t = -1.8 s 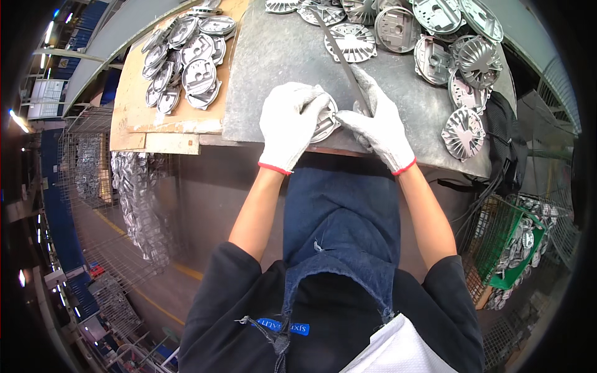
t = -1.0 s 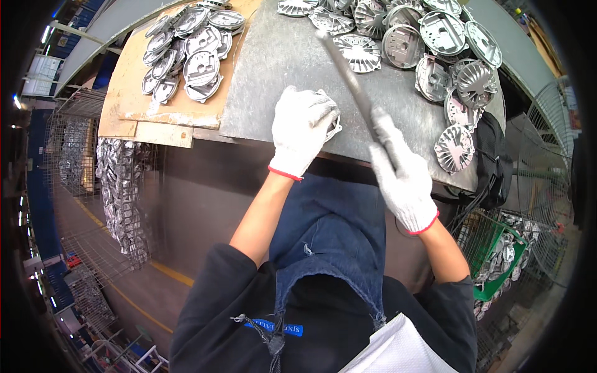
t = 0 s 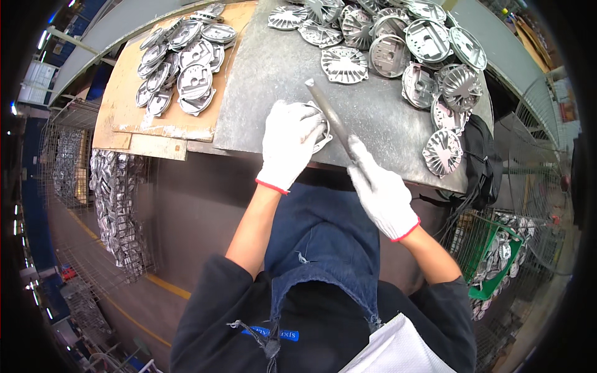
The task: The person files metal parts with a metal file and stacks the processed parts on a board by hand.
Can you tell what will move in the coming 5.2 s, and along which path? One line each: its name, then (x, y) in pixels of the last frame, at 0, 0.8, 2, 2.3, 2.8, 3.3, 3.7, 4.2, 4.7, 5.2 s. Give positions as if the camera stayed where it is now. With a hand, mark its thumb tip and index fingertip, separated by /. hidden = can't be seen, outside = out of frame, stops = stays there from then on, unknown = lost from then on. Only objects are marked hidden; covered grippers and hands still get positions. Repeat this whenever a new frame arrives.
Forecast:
long metal file: (333, 121) (315, 88) (342, 88) (354, 93) (345, 87) (337, 85) (357, 81) (351, 81) (358, 81) (362, 82)
round cast metal part: (308, 129) (300, 134) (301, 133) (303, 136) (314, 143) (200, 58) (196, 54) stops
round cast metal part: (324, 9) (324, 9) (324, 9) (324, 9) (324, 9) (324, 9) (324, 9) (324, 12) (257, 78) (288, 127)
left hand: (319, 128)/(320, 119) (320, 120)/(315, 115) (267, 125)/(267, 118) (271, 130)/(270, 124) (305, 138)/(305, 141) (196, 53)/(199, 53) (323, 25)/(325, 30) (329, 1)/(329, 3) (271, 100)/(267, 94) (288, 119)/(287, 115)
right hand: (351, 171)/(355, 135) (313, 124)/(331, 90) (336, 133)/(354, 102) (341, 142)/(359, 111) (340, 135)/(355, 105) (336, 129)/(348, 98) (342, 124)/(361, 97) (338, 125)/(354, 101) (342, 123)/(360, 99) (345, 123)/(362, 97)

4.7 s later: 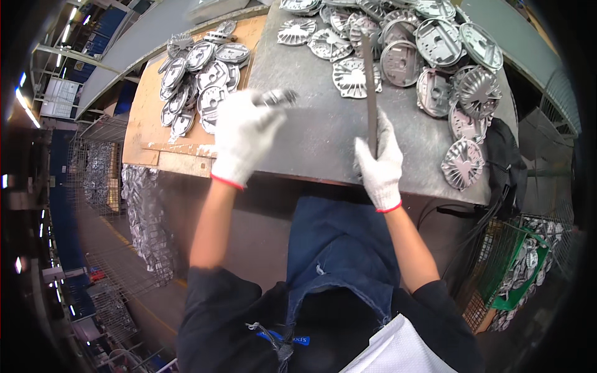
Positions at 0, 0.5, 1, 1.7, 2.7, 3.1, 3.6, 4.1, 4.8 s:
long metal file: (371, 93) (376, 94) (366, 94) (319, 120) (316, 109) (321, 122) (314, 94) stops
round cast metal part: (271, 99) (304, 146) stops
left hand: (285, 120)/(281, 114) (303, 138)/(302, 134) (300, 118)/(295, 115) (312, 124)/(307, 118) (313, 124)/(308, 118) (310, 126)/(305, 118) (309, 124)/(304, 116) (308, 114)/(303, 105) (310, 121)/(306, 114)
right hand: (358, 139)/(376, 112) (360, 139)/(377, 110) (353, 140)/(371, 114) (348, 155)/(334, 114) (351, 159)/(331, 122) (353, 165)/(339, 126) (313, 137)/(328, 96) (313, 137)/(326, 100) (318, 132)/(329, 96)

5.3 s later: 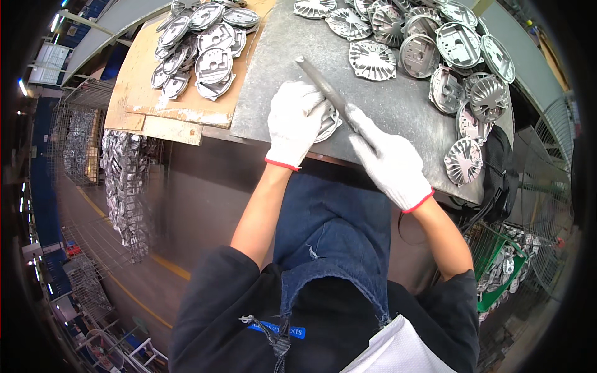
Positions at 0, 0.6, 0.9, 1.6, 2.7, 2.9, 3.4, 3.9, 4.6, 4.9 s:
long metal file: (334, 99) (348, 79) (349, 82) (340, 96) (325, 78) (330, 76) (351, 70) (353, 84) (352, 89) (347, 100)
left hand: (326, 105)/(323, 97) (327, 105)/(324, 98) (325, 105)/(322, 96) (326, 102)/(322, 96) (329, 77)/(325, 76) (327, 98)/(323, 95) (331, 105)/(326, 97) (334, 107)/(330, 100) stops
right hand: (355, 137)/(355, 98) (359, 142)/(362, 102) (362, 144)/(366, 101) (352, 147)/(356, 108) (319, 117)/(334, 82) (326, 115)/(341, 80) (352, 107)/(362, 74) (370, 144)/(371, 99) (372, 152)/(372, 110) (373, 150)/(368, 108)

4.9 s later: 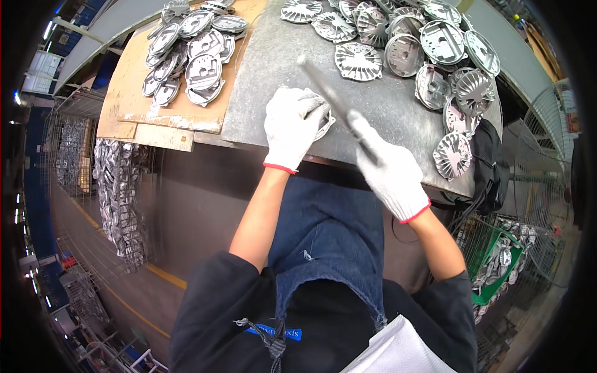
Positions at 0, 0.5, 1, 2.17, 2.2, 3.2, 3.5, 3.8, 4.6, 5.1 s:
long metal file: (334, 101) (335, 98) (334, 103) (317, 76) (317, 76) (316, 80) (318, 83) (327, 77) (330, 93) (317, 73)
round cast metal part: (307, 116) (306, 117) (307, 123) (301, 123) (301, 124) (304, 125) (304, 131) (305, 129) (311, 120) (303, 115)
left hand: (324, 107)/(319, 105) (321, 110)/(317, 102) (318, 111)/(315, 105) (321, 106)/(315, 100) (322, 106)/(316, 100) (323, 99)/(319, 95) (320, 99)/(316, 93) (320, 106)/(317, 95) (324, 102)/(318, 95) (318, 92)/(313, 90)
right hand: (362, 149)/(355, 108) (357, 150)/(353, 111) (353, 155)/(350, 115) (319, 115)/(331, 81) (319, 114)/(331, 80) (319, 111)/(331, 88) (319, 115)/(332, 94) (326, 113)/(338, 83) (344, 133)/(352, 100) (320, 104)/(334, 79)

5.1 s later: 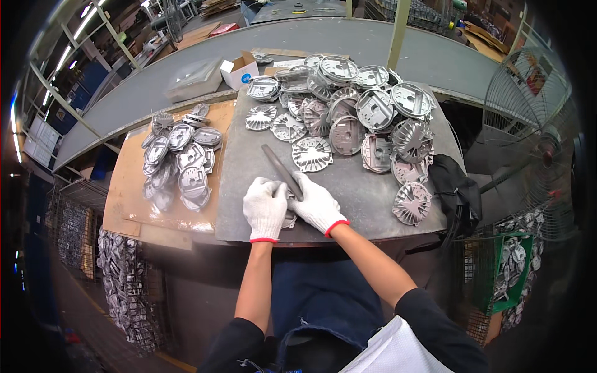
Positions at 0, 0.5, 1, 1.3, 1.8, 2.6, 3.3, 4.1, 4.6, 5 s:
long metal file: (283, 172) (285, 172) (291, 177) (289, 172) (294, 167) (301, 164) (331, 132) (343, 168) (338, 172) (323, 178)
round cast metal part: (280, 209) (291, 208) (287, 209) (286, 209) (291, 216) (193, 180) stops
round finned cast metal part: (312, 154) (312, 154) (312, 154) (312, 154) (312, 154) (312, 154) (322, 158) (296, 203) stops
left hand: (285, 188)/(282, 187) (292, 187)/(289, 188) (263, 158)/(258, 159) (277, 199)/(277, 204) (282, 211)/(284, 209) (247, 149)/(249, 149) (305, 140)/(307, 144) (303, 182)/(300, 176) (298, 187)/(297, 182) (307, 190)/(303, 184)
right hand: (290, 198)/(297, 172) (294, 195)/(298, 175) (293, 201)/(301, 175) (292, 203)/(304, 182) (297, 208)/(305, 186) (304, 204)/(310, 186) (338, 163)/(343, 147) (341, 204)/(346, 193) (337, 208)/(341, 201) (336, 208)/(340, 175)

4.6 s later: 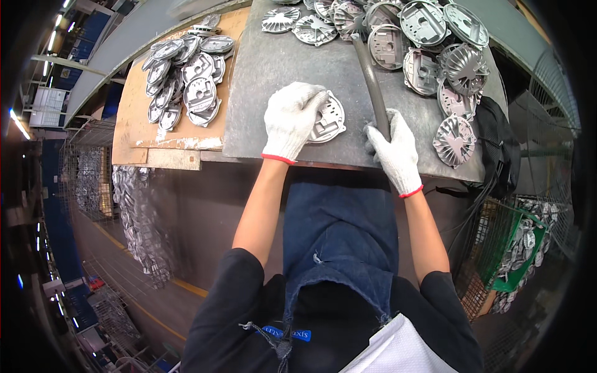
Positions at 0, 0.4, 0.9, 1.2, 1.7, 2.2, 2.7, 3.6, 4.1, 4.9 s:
long metal file: (373, 86) (357, 87) (352, 69) (352, 90) (328, 85) (334, 97) (357, 76) (359, 74) (351, 107) (342, 113)
round finned cast metal part: (320, 117) (320, 118) (322, 119) (323, 119) (318, 132) (315, 129) (320, 129) (323, 128) (325, 128) (330, 130)
left hand: (323, 97)/(322, 92) (334, 101)/(329, 94) (338, 104)/(333, 97) (337, 103)/(332, 97) (330, 113)/(327, 106) (319, 80)/(315, 69) (329, 110)/(325, 103) (336, 111)/(332, 104) (335, 114)/(332, 108) (335, 109)/(330, 103)
right hand: (368, 127)/(374, 120) (369, 127)/(377, 87) (367, 130)/(367, 90) (365, 140)/(362, 100) (329, 124)/(345, 86) (327, 125)/(339, 87) (354, 113)/(366, 84) (375, 141)/(376, 97) (376, 153)/(369, 116) (371, 148)/(362, 114)

